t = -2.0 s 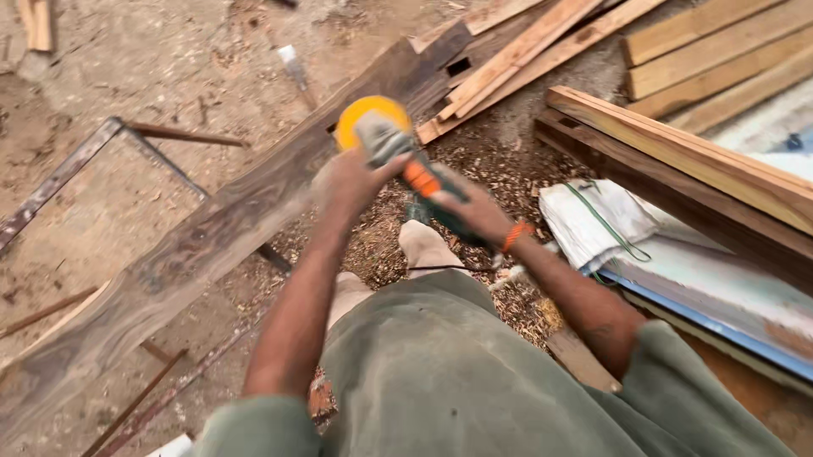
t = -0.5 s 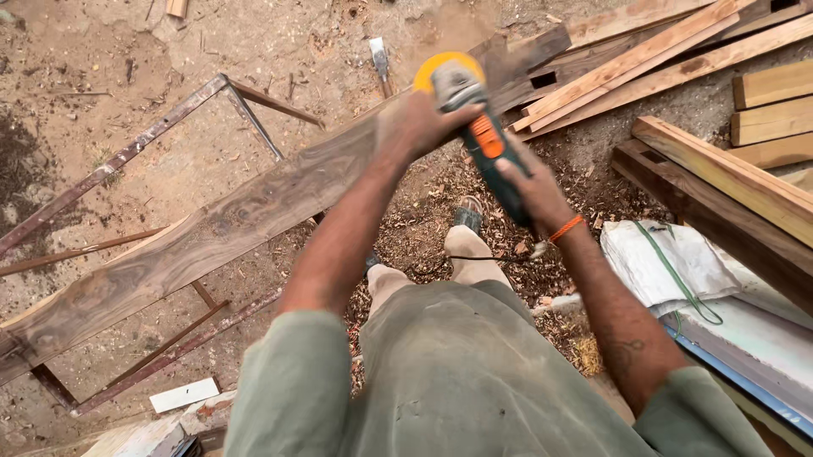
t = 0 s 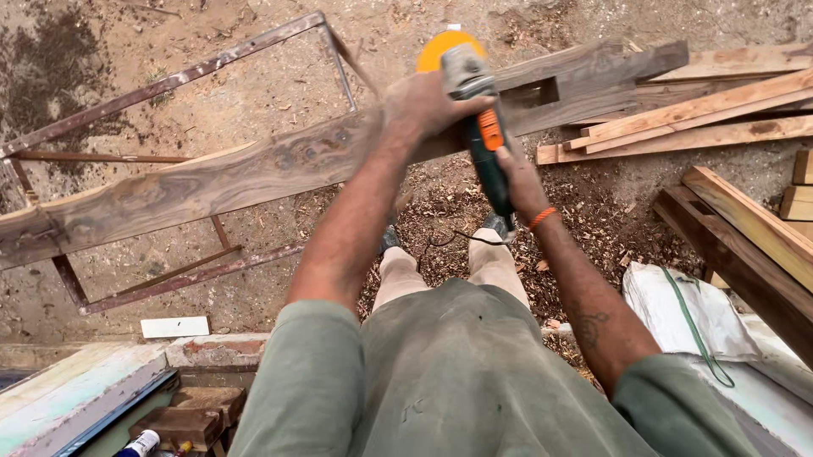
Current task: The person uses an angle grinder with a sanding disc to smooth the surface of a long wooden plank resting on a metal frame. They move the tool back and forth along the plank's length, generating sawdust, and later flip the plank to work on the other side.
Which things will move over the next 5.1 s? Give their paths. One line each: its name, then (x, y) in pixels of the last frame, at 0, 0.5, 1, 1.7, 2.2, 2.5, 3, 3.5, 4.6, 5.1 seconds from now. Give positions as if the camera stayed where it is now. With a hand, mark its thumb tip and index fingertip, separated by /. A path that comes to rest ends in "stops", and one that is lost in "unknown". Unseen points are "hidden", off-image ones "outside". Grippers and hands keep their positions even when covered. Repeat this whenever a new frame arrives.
angle grinder with yellow sanding disc: (483, 124) (319, 189) (606, 161) (477, 160) (678, 129) (654, 110) (524, 114) (519, 133) (258, 213) (357, 179)
left hand: (490, 107)/(444, 106) (309, 176)/(291, 198) (610, 144)/(551, 144) (481, 156)/(439, 156) (698, 118)/(628, 115) (674, 93)/(608, 89) (518, 104)/(474, 118) (515, 124)/(475, 134) (246, 213)/(236, 225) (349, 175)/(325, 185)
right hand: (498, 149)/(494, 128) (343, 210)/(349, 178) (617, 192)/(619, 167) (468, 172)/(496, 140) (661, 130)/(681, 126) (637, 108)/(656, 101) (505, 126)/(535, 105) (503, 147)/(533, 125) (248, 231)/(267, 195) (348, 195)/(368, 156)

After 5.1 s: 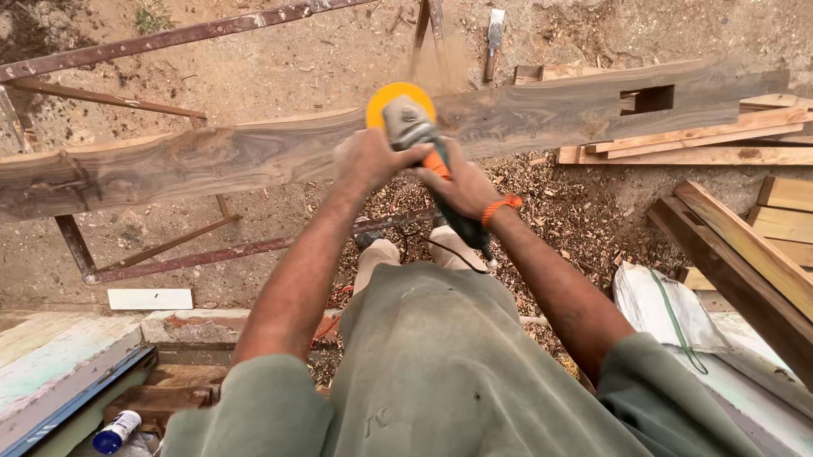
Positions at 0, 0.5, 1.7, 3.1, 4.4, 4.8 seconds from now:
angle grinder with yellow sanding disc: (429, 159) (451, 175) (311, 170) (158, 195) (50, 223) outside
left hand: (428, 152)/(387, 160) (465, 161)/(434, 142) (300, 163)/(279, 166) (138, 190)/(137, 190) (20, 215)/(35, 215) outside
right hand: (421, 173)/(440, 138) (450, 187)/(458, 160) (301, 177)/(325, 155) (147, 204)/(174, 182) (41, 228)/(68, 211) outside

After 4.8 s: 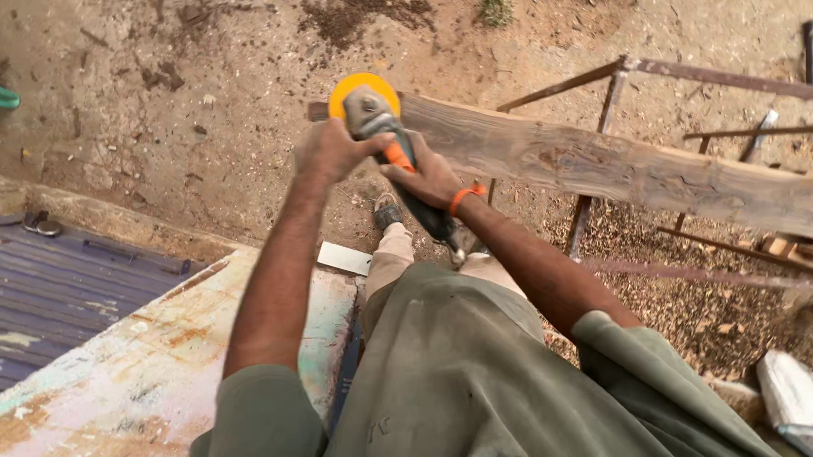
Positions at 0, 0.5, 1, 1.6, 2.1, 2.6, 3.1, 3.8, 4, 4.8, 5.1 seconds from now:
angle grinder with yellow sanding disc: (393, 152) (522, 177) (655, 219) (380, 179) (565, 206) (684, 224) (474, 167) (771, 219) (765, 199) (610, 174) (777, 198)
left hand: (395, 145)/(357, 151) (529, 166)/(480, 157) (678, 215)/(620, 190) (376, 171)/(346, 186) (572, 194)/(529, 189) (716, 219)/(656, 196) (472, 150)/(435, 166) outside/(751, 186) (810, 195)/(751, 165) (612, 159)/(562, 158) outside/(748, 170)
right hand: (388, 169)/(407, 133) (513, 186)/(538, 152) (641, 222)/(647, 205) (383, 202)/(390, 163) (584, 241)/(585, 208) (683, 252)/(673, 234) (502, 192)/(497, 165) (772, 243)/(743, 236) (765, 224)/(728, 218) (638, 204)/(616, 197) (782, 225)/(749, 220)

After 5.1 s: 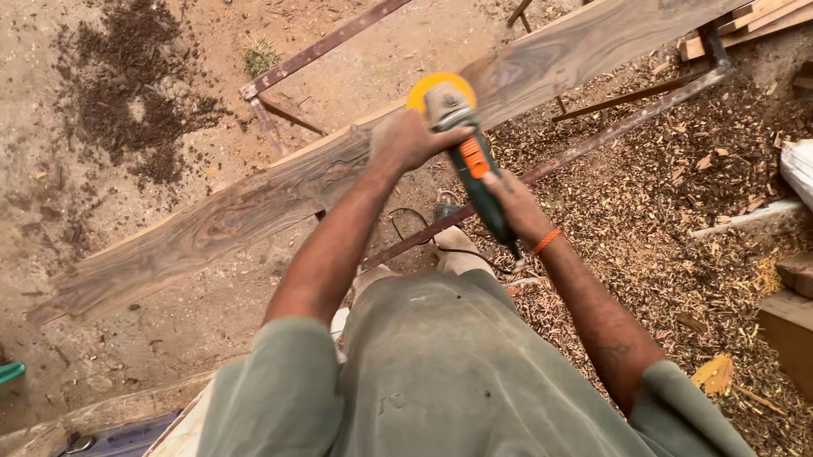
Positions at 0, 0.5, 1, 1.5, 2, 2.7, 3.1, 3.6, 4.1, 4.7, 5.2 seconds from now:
angle grinder with yellow sanding disc: (470, 155) (480, 167) (300, 255) (380, 202) (280, 232) (257, 251) (411, 217) (344, 259) (246, 289) (575, 165) (386, 218)
left hand: (469, 137)/(434, 143) (482, 165)/(442, 165) (288, 253)/(282, 256) (363, 197)/(338, 201) (277, 230)/(266, 239) (247, 247)/(242, 264) (407, 212)/(374, 216) (335, 261)/(314, 267) (232, 286)/(232, 297) (592, 153)/(537, 146) (380, 216)/(348, 218)
right hand: (489, 177)/(481, 179) (512, 184)/(498, 190) (295, 270)/(301, 230) (369, 202)/(385, 178) (278, 246)/(297, 210) (262, 269)/(267, 224) (407, 234)/(415, 197) (345, 275)/(352, 239) (244, 313)/(248, 264) (573, 172)/(578, 152) (387, 225)/(393, 197)

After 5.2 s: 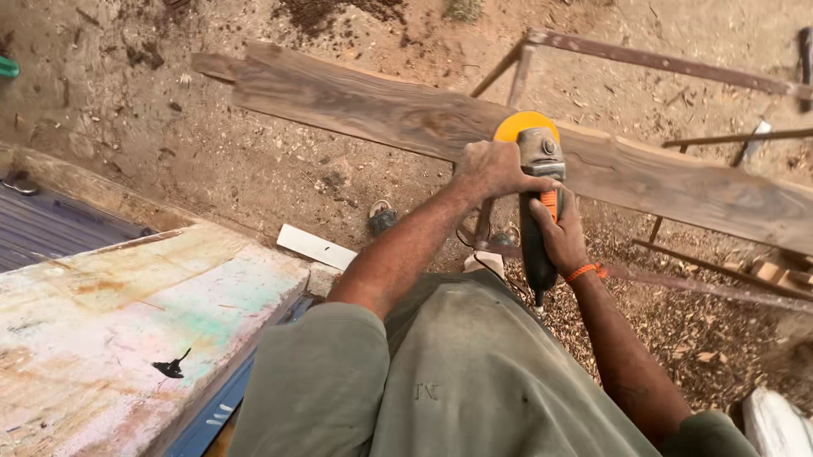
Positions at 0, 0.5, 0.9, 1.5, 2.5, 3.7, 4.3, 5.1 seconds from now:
angle grinder with yellow sanding disc: (540, 197) (343, 106) (285, 110) (524, 241) (676, 271) outside outside outside
long dark wooden plank: (680, 185) (680, 185) (680, 185) (680, 185) (680, 185) (675, 169) (660, 177) (651, 213)
left hand: (553, 192)/(502, 171) (338, 94)/(311, 100) (273, 97)/(259, 109) (526, 253)/(490, 218) (665, 272)/(642, 237) (576, 172)/(601, 152) (593, 171)/(620, 155) outside
right hand: (535, 203)/(551, 184) (333, 114)/(354, 91) (277, 134)/(296, 84) (520, 273)/(550, 224) (665, 292)/(709, 256) outside outside outside

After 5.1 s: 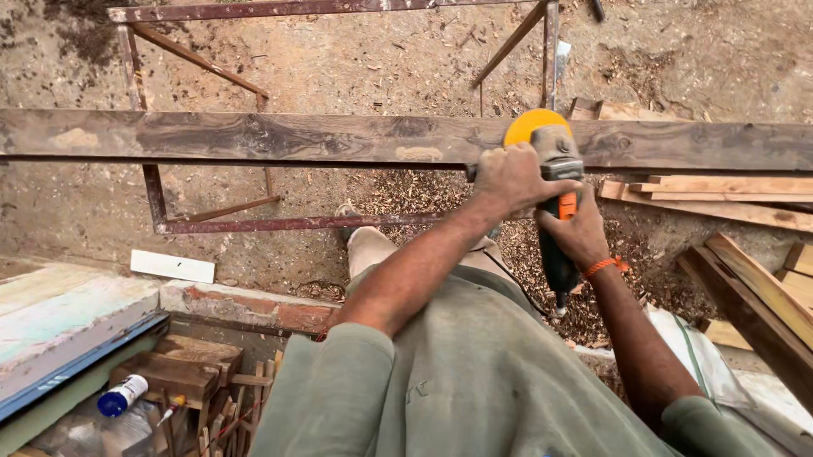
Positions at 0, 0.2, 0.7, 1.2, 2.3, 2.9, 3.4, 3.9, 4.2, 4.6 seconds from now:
angle grinder with yellow sanding disc: (558, 197) (471, 196) (298, 216) (544, 213) (130, 228) (233, 224) outside (186, 234) (51, 212) (107, 231)
left hand: (575, 191)/(518, 167) (479, 192)/(430, 182) (293, 197)/(267, 208) (560, 207)/(512, 191) (114, 216)/(106, 231) (218, 217)/(207, 209) outside (160, 225)/(159, 216) (28, 204)/(34, 219) (69, 218)/(79, 233)
right hand: (534, 212)/(562, 190) (457, 219)/(484, 184) (315, 243)/(326, 198) (551, 236)/(550, 210) (145, 252)/(156, 213) (247, 246)/(256, 221) (14, 250)/(34, 217) (200, 252)/(212, 229) (59, 231)/(78, 202) (111, 248)/(135, 218)

